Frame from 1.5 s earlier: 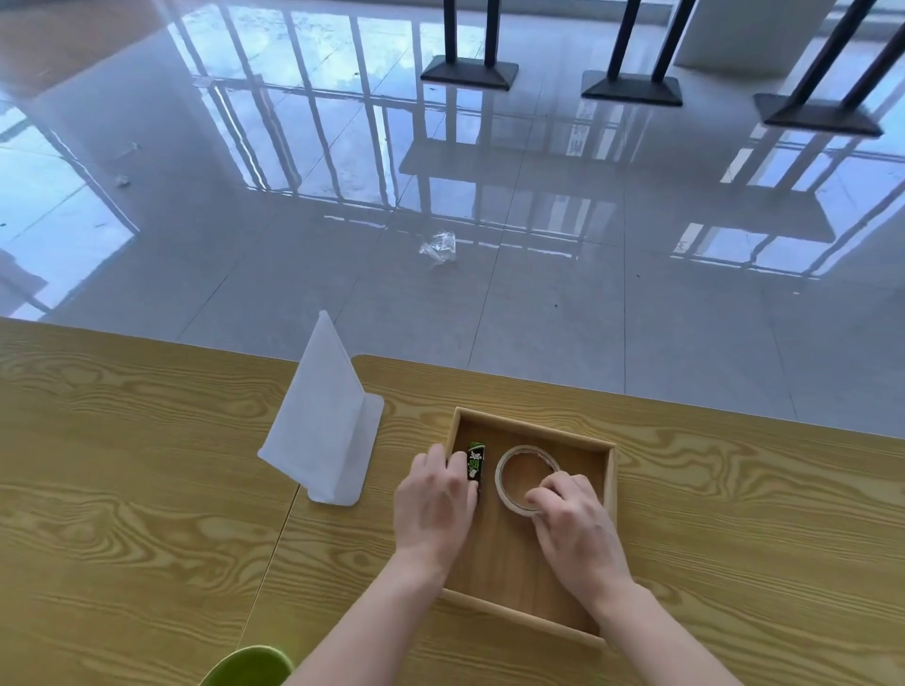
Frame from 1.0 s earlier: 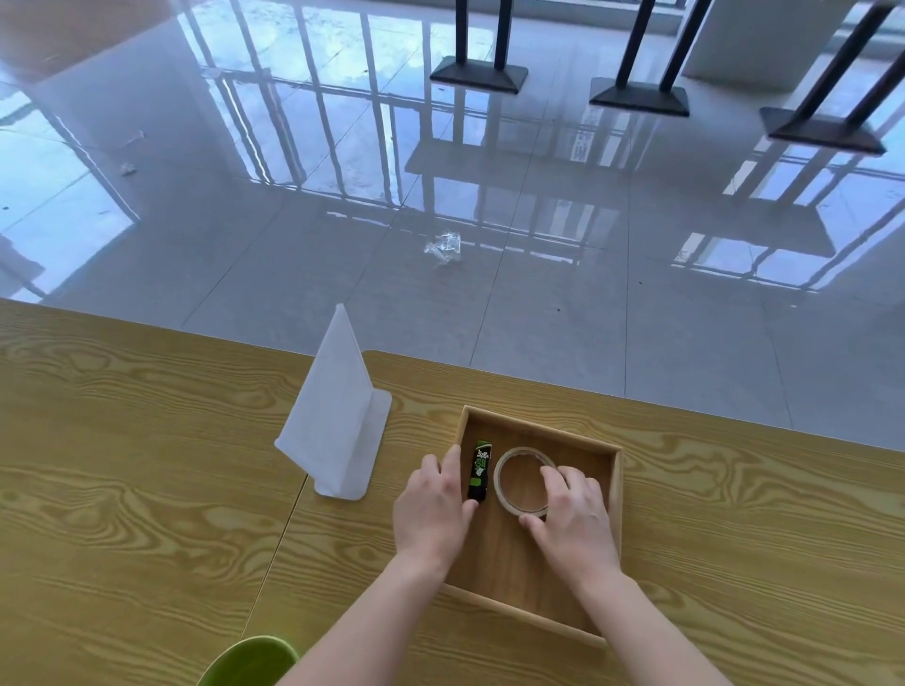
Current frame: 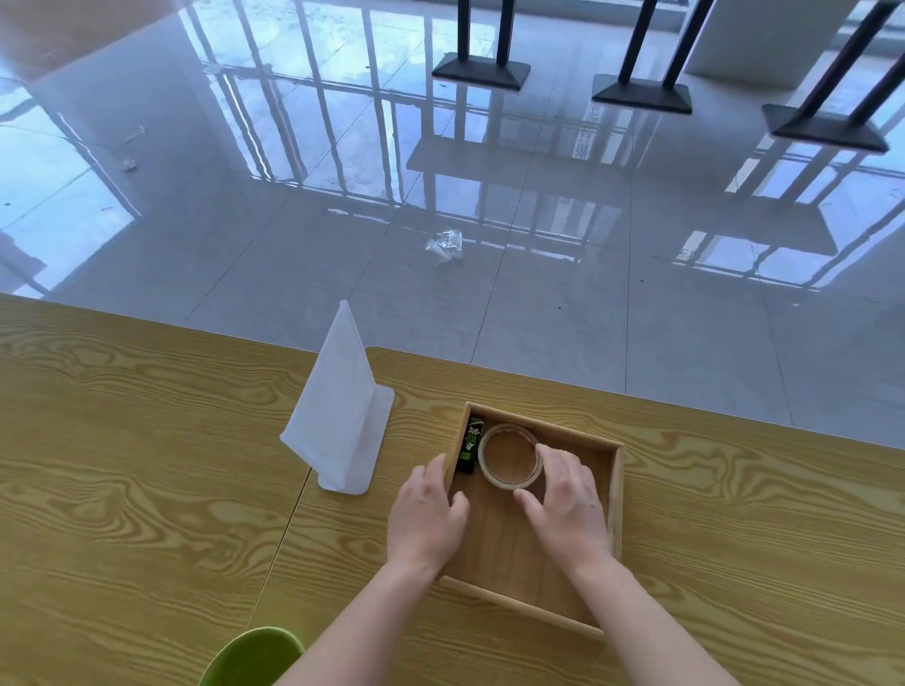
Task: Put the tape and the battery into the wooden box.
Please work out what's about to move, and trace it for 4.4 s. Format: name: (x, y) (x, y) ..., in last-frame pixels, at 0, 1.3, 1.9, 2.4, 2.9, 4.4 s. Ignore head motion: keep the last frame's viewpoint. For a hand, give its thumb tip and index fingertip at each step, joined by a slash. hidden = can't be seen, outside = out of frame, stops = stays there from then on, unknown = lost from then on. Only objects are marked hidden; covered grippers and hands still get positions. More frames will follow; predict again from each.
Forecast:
clear tape roll: (511, 455) (447, 429) stops
wooden box: (533, 516) (478, 477) (471, 474) (468, 476) (459, 456) (459, 456)
left hand: (458, 485)/(442, 447) (388, 495)/(381, 469) (375, 493)/(378, 478) (371, 496)/(376, 495) (391, 503)/(381, 463) (596, 578)/(584, 492)
right hand: (518, 491)/(540, 444) (549, 487)/(565, 464) (539, 489)/(556, 463) (534, 495)/(555, 467) (531, 490)/(559, 464) (674, 581)/(706, 527)

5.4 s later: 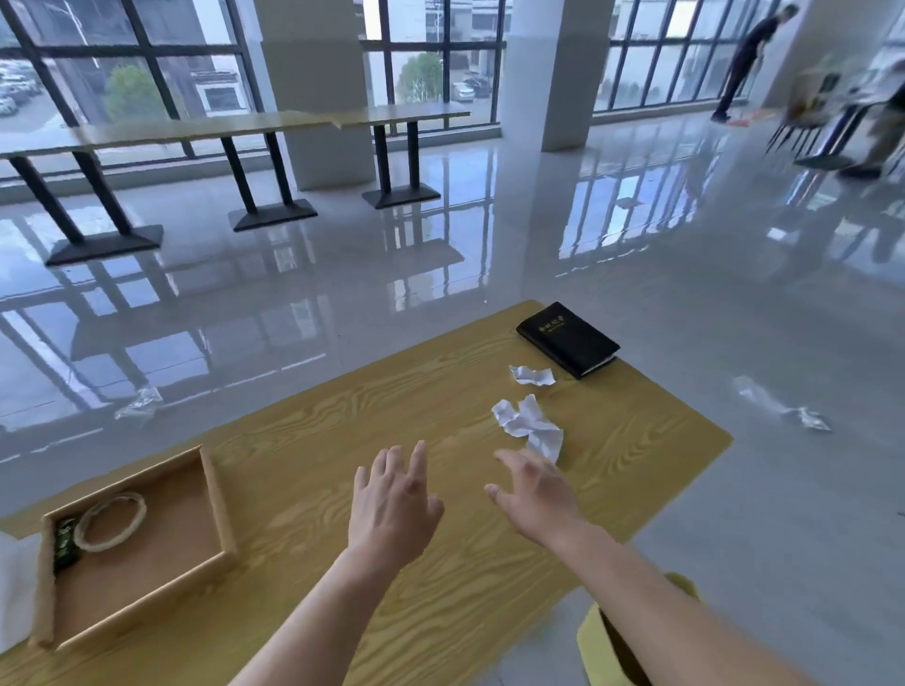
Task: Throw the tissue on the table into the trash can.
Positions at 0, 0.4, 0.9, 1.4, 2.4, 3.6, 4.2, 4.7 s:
long white tissue scrap: (508, 417) (508, 417) (508, 417) (509, 418) (560, 417) (683, 628) (635, 643) (633, 646)
small white tissue scrap: (530, 412) (530, 412) (530, 412) (533, 406) (620, 409) (766, 637) (688, 654) (675, 652)
left hand: (433, 490)/(418, 434) (519, 485)/(507, 446) (513, 431)/(499, 420) (505, 422)/(506, 417) (556, 416)/(556, 426) (693, 612)/(703, 629) (638, 629)/(647, 638) (639, 628)/(644, 629)
right hand: (486, 481)/(497, 449) (576, 477)/(577, 451) (555, 429)/(553, 412) (551, 413)/(550, 421) (632, 417)/(632, 425) (789, 649)/(804, 667) (714, 660)/(716, 663) (701, 658)/(700, 662)

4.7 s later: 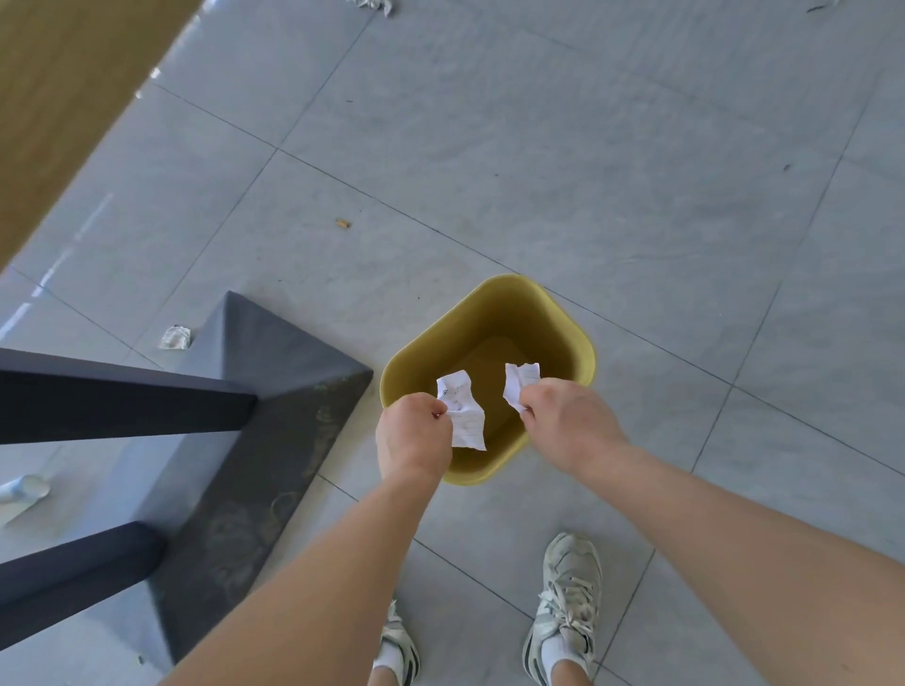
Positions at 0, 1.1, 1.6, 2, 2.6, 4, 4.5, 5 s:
long white tissue scrap: (461, 410) (481, 373) stops
left hand: (435, 413)/(447, 406) (452, 408)/(439, 375) (453, 428)/(411, 346) unknown
right hand: (537, 404)/(534, 414) (519, 398)/(523, 388) (520, 424)/(522, 386) (356, 577)/(399, 377) unknown

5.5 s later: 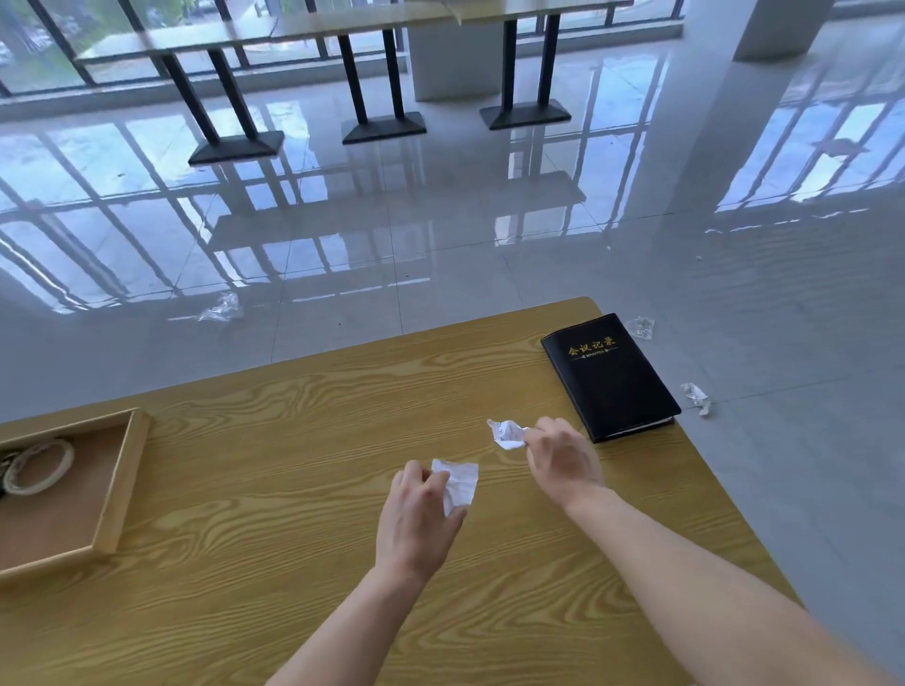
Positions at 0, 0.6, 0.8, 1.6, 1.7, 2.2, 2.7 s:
square white tissue piece: (455, 484) (453, 528) (465, 559) outside outside outside outside
crumpled white tissue scrap: (508, 434) (530, 503) (545, 537) outside outside outside outside
left hand: (466, 502)/(450, 475) (455, 554)/(446, 518) (466, 590)/(457, 549) outside outside outside outside
right hand: (544, 444)/(531, 444) (561, 546)/(548, 533) (578, 596)/(566, 586) outside outside outside outside

